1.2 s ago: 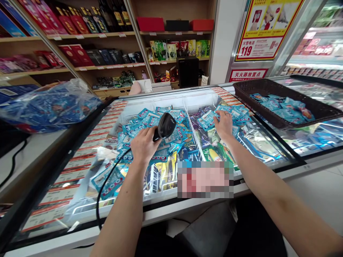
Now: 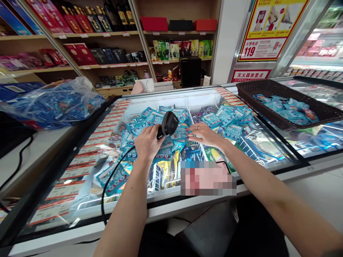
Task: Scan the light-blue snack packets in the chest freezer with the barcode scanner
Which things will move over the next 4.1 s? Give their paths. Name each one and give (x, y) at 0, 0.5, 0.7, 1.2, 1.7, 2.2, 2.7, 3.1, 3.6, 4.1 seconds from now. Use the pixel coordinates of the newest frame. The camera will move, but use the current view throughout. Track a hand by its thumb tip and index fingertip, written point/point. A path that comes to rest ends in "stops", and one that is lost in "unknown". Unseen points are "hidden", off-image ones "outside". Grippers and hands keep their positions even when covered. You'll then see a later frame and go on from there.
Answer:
black corded barcode scanner: (169, 124) (170, 125) (171, 125) (175, 129) (179, 131) (181, 131) (181, 131) (170, 125) (166, 123) (166, 123)
light-blue snack packet: (182, 133) (187, 133) (189, 132) (198, 120) (199, 119) (199, 118) (199, 118) (206, 116) stops
left hand: (163, 135)/(161, 127) (165, 135)/(163, 127) (165, 135)/(164, 127) (169, 138)/(167, 130) (171, 140)/(171, 131) (173, 140)/(174, 132) (174, 140)/(174, 132) (165, 135)/(163, 127) (162, 134)/(158, 126) (162, 134)/(158, 126)
right hand: (190, 140)/(187, 137) (190, 142)/(188, 126) (192, 139)/(192, 124) (202, 122)/(205, 117) (204, 121)/(207, 116) (204, 121)/(207, 117) (204, 121)/(207, 116) (211, 118)/(210, 113) (205, 123)/(208, 118) (205, 121)/(206, 115)

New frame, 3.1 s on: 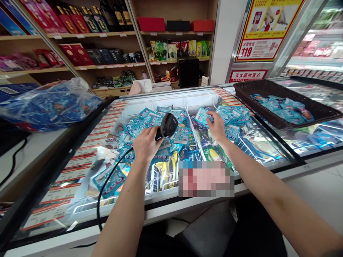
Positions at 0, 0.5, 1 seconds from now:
right hand: (208, 118)/(207, 113) (202, 124)/(205, 118) (202, 122)/(204, 115)

